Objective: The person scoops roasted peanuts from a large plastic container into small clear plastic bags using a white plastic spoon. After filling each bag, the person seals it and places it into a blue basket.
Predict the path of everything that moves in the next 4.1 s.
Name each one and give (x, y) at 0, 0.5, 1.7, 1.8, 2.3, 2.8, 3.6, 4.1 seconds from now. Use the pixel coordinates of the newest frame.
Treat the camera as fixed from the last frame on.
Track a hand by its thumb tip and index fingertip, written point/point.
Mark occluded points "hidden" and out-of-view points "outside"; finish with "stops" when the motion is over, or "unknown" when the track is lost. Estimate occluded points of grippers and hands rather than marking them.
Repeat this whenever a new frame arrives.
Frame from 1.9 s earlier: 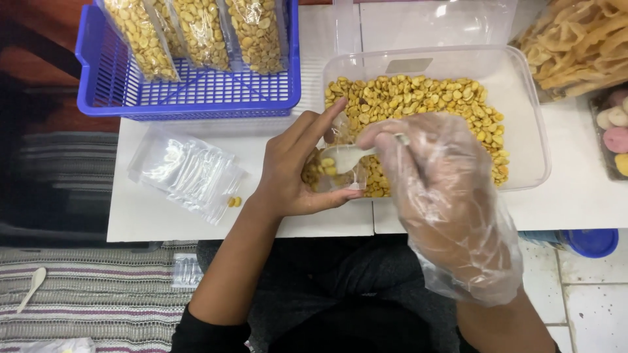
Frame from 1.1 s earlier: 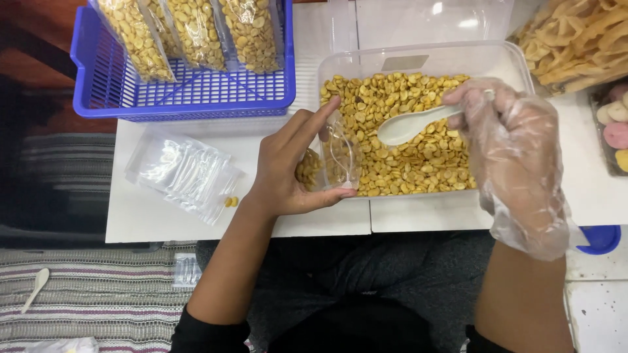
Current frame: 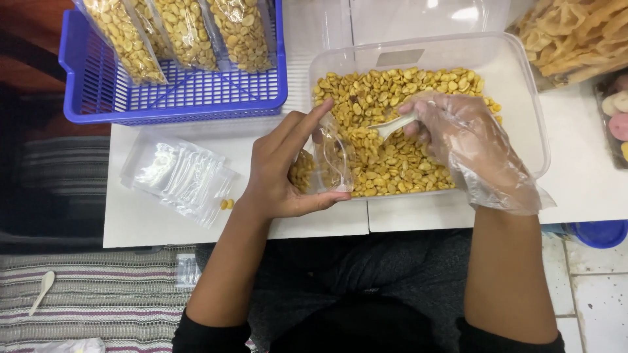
white plastic spoon: (394, 125) (413, 115) (336, 163) (324, 171) (328, 176) (316, 171) (324, 163) (375, 146)
small clear bag of peanuts: (322, 165) (326, 164) (326, 173) (325, 176) (325, 178) (321, 172) stops
left hand: (354, 197)/(327, 106) (357, 197)/(333, 115) (362, 200)/(325, 116) (362, 199)/(328, 120) (359, 204)/(330, 117) (356, 196)/(322, 113) stops
right hand: (417, 108)/(398, 117) (457, 92)/(444, 94) (398, 117)/(373, 130) (386, 119)/(362, 132) (384, 116)/(362, 130) (366, 132)/(347, 143) (370, 142)/(351, 152) (444, 123)/(433, 135)

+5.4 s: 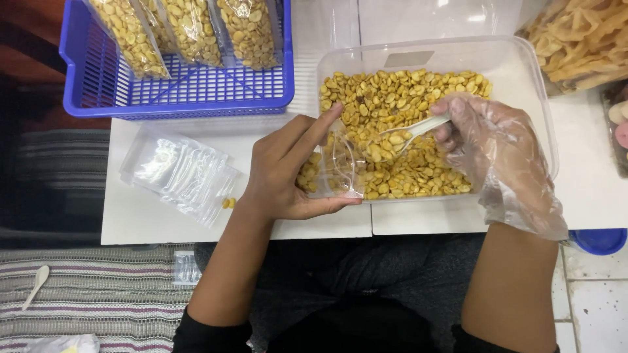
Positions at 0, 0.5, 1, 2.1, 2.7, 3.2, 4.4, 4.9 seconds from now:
white plastic spoon: (413, 131) (414, 129) (342, 145) (329, 154) (424, 125) (402, 139) (342, 145) (336, 150)
small clear bag of peanuts: (331, 169) (331, 168) (324, 162) stops
left hand: (364, 200)/(334, 111) (365, 196)/(336, 113) (363, 194)/(327, 103) (362, 190)/(324, 103) (361, 195)/(333, 107) (360, 195)/(333, 109) (364, 187)/(325, 101) (364, 185)/(324, 103)
right hand: (452, 105)/(435, 111) (466, 92)/(448, 101) (383, 128)/(360, 132) (370, 136)/(379, 114) (465, 112)/(447, 119) (431, 117)/(414, 122) (421, 112)/(401, 128) (405, 95)/(386, 112)

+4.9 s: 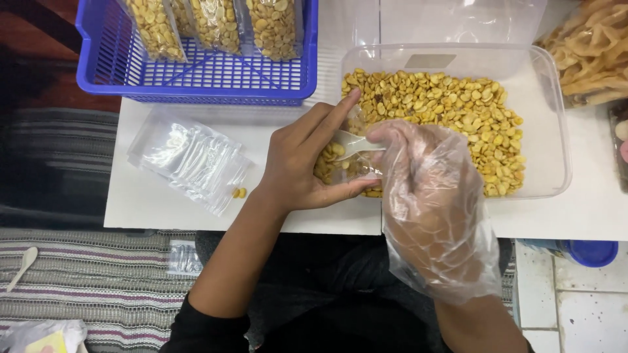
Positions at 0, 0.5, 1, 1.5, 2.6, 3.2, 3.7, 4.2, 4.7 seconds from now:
white plastic spoon: (359, 145) (361, 156) (373, 160) (362, 158) (446, 127) (400, 153) (406, 151) (439, 136) (394, 141)
small clear bag of peanuts: (345, 158) (351, 172) (350, 172) (350, 171) (337, 163) stops
left hand: (383, 182)/(354, 97) (382, 197)/(366, 114) (376, 215)/(371, 113) (382, 197)/(376, 105) (373, 194)/(356, 102) (367, 199)/(364, 109) (366, 197)/(361, 108) (367, 197)/(362, 109) (372, 197)/(360, 106)
right hand: (435, 96)/(415, 111) (453, 88)/(433, 103) (467, 91)/(448, 106) (454, 68)/(435, 85) (515, 103)/(497, 114) (423, 136)/(406, 144) (441, 123)/(422, 136) (492, 108)/(475, 114) (449, 114)/(428, 121)

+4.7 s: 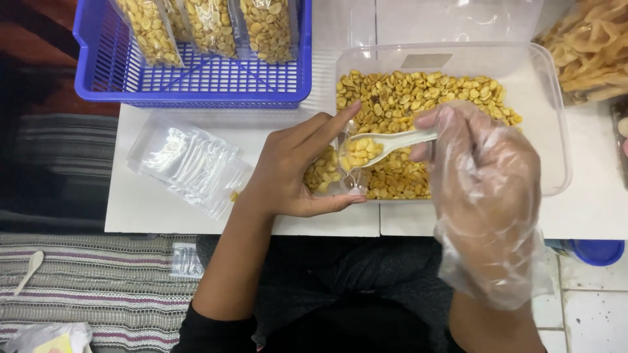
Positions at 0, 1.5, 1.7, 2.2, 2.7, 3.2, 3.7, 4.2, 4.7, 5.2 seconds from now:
white plastic spoon: (391, 142) (439, 128) (439, 126) (413, 143) (434, 134) (403, 140) (365, 147) (394, 152) (390, 149) (390, 149)
small clear bag of peanuts: (334, 167) (334, 167) (336, 166) (334, 166) (335, 167) (335, 167) (326, 159) (328, 149) (338, 156) (345, 175)
left hand: (369, 199)/(355, 108) (370, 196)/(354, 108) (367, 195)/(355, 107) (366, 192)/(355, 106) (367, 194)/(356, 111) (369, 193)/(357, 113) (363, 187)/(339, 103) (365, 191)/(324, 117) (363, 145)/(342, 82) (357, 169)/(345, 103)
right hand: (445, 115)/(424, 122) (503, 117)/(493, 122) (488, 118)/(469, 117) (444, 126)/(428, 125) (481, 113)/(462, 110) (467, 118)/(438, 119) (492, 128)/(460, 134) (429, 159)/(417, 151) (340, 181)/(342, 158) (331, 207)/(338, 146)

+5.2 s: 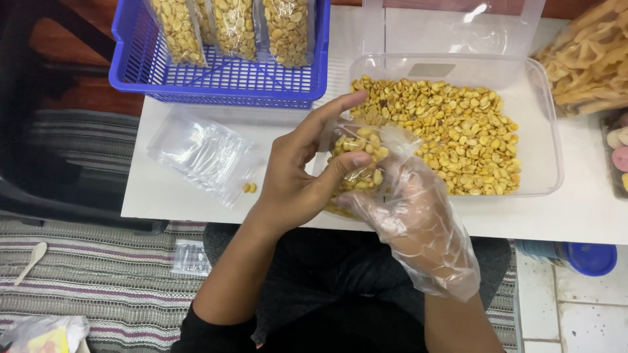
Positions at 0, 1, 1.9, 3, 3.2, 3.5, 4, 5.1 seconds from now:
small clear bag of peanuts: (356, 162) (358, 172) (346, 168) (350, 187) (349, 183) (351, 190) (361, 190) (354, 196)
left hand: (367, 155)/(359, 97) (375, 172)/(371, 138) (334, 132)/(347, 117) (364, 157)/(360, 160) (377, 171)/(369, 167) (372, 170)/(363, 174) (371, 161)/(364, 173) (366, 158)/(350, 172)
right hand: (342, 191)/(350, 137) (356, 185)/(351, 166) (382, 172)/(371, 163) (392, 160)/(382, 156) (384, 161)/(381, 159) (397, 171)/(391, 166) (351, 192)/(358, 158) (389, 162)/(368, 158)

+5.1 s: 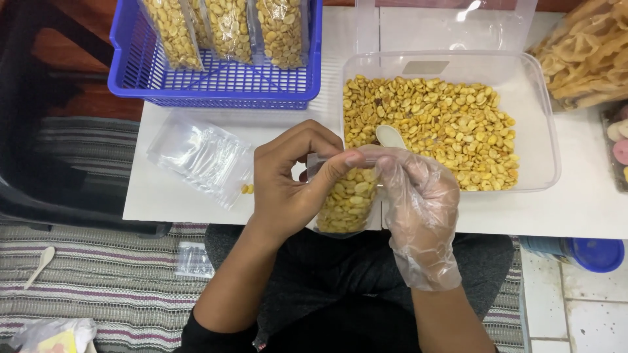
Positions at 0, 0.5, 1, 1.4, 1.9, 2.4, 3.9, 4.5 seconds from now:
white plastic spoon: (392, 139) (392, 139) (392, 139) (392, 139) (392, 139) (392, 139) (398, 138) (410, 138)
small clear bag of peanuts: (346, 192) (347, 184) (345, 178) (347, 183) (344, 169) (338, 165) (326, 166) (330, 167)
left hand: (357, 154)/(342, 169) (350, 152)/(348, 158) (343, 146)/(337, 157) (349, 148)/(350, 156) (337, 137)/(346, 119) (326, 146)/(339, 130) (313, 133)/(329, 127) (313, 141)/(333, 135)
right hand: (380, 157)/(361, 154) (351, 179)/(356, 151) (341, 183)/(344, 145) (378, 157)/(351, 146) (371, 161)/(353, 133) (361, 166)/(348, 136) (494, 182)/(453, 138) (506, 149)/(464, 125)

